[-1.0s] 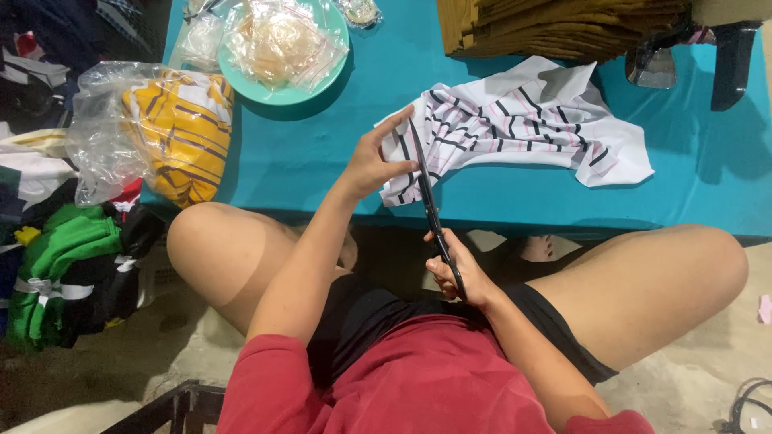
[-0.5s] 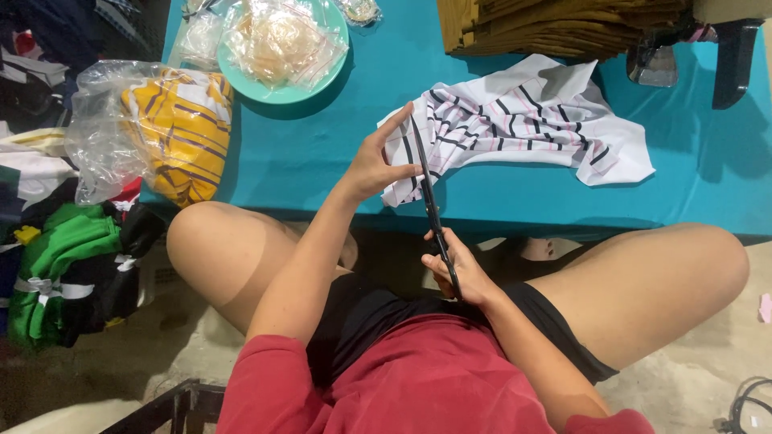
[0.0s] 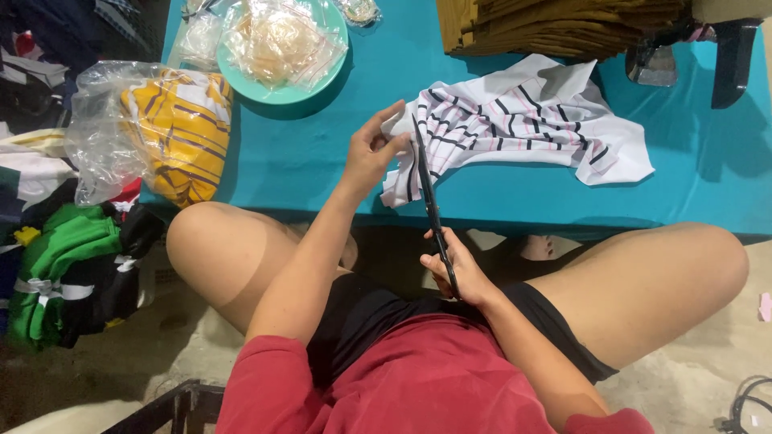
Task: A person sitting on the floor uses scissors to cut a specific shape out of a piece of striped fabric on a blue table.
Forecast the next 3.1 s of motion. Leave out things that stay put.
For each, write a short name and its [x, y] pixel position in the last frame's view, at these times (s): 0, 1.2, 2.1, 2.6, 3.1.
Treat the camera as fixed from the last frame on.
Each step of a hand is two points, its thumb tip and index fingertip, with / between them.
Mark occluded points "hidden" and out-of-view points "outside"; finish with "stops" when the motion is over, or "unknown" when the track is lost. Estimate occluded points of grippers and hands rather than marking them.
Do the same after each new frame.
black scissors: [432, 211] [407, 184] [412, 188] [411, 188] [417, 185]
left hand: [407, 137]/[399, 103] [383, 122]/[394, 116] [388, 127]/[396, 121] [391, 122]/[396, 120] [398, 130]/[410, 123]
right hand: [421, 258]/[423, 240] [394, 231]/[395, 206] [403, 232]/[401, 214] [399, 234]/[403, 217] [403, 227]/[405, 211]

